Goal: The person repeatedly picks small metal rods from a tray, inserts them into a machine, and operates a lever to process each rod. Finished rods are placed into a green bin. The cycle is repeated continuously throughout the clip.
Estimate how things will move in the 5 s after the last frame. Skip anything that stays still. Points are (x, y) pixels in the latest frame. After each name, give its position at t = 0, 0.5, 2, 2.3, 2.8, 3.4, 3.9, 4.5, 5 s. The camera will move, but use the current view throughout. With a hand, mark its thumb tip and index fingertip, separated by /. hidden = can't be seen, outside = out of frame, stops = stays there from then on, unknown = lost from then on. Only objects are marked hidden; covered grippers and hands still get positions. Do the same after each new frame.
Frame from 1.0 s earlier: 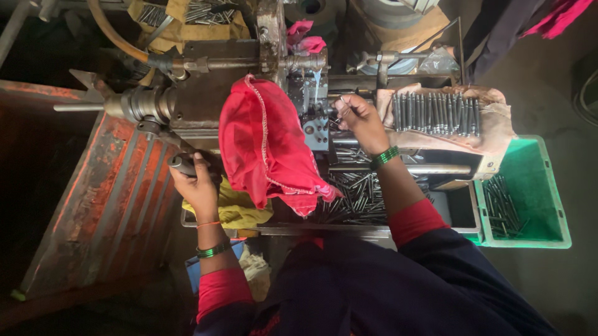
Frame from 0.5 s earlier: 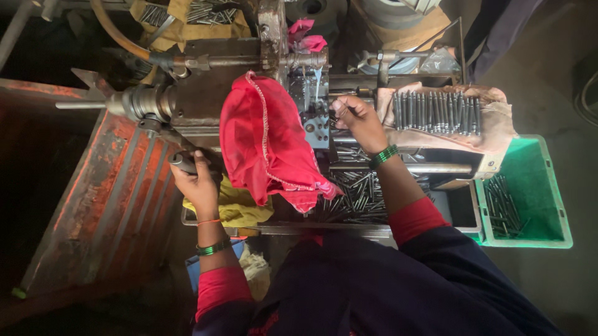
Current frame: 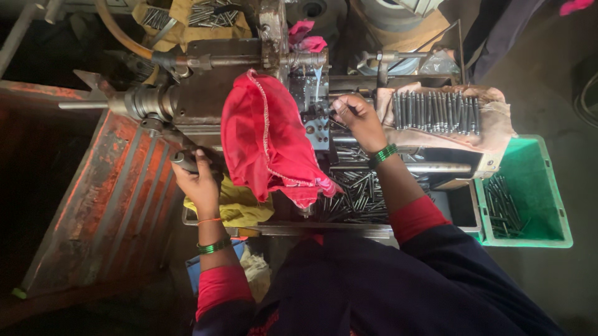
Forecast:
small metal rod: (349, 108) (345, 104) (322, 99) (323, 98) (364, 92) (326, 100) hidden hidden hidden
right hand: (338, 105)/(335, 105) (331, 99)/(330, 104) (323, 101)/(321, 99) (322, 100)/(321, 99) (362, 90)/(362, 91) (342, 96)/(332, 95) (345, 101)/(323, 88) (350, 116)/(326, 101) (349, 118)/(328, 104)

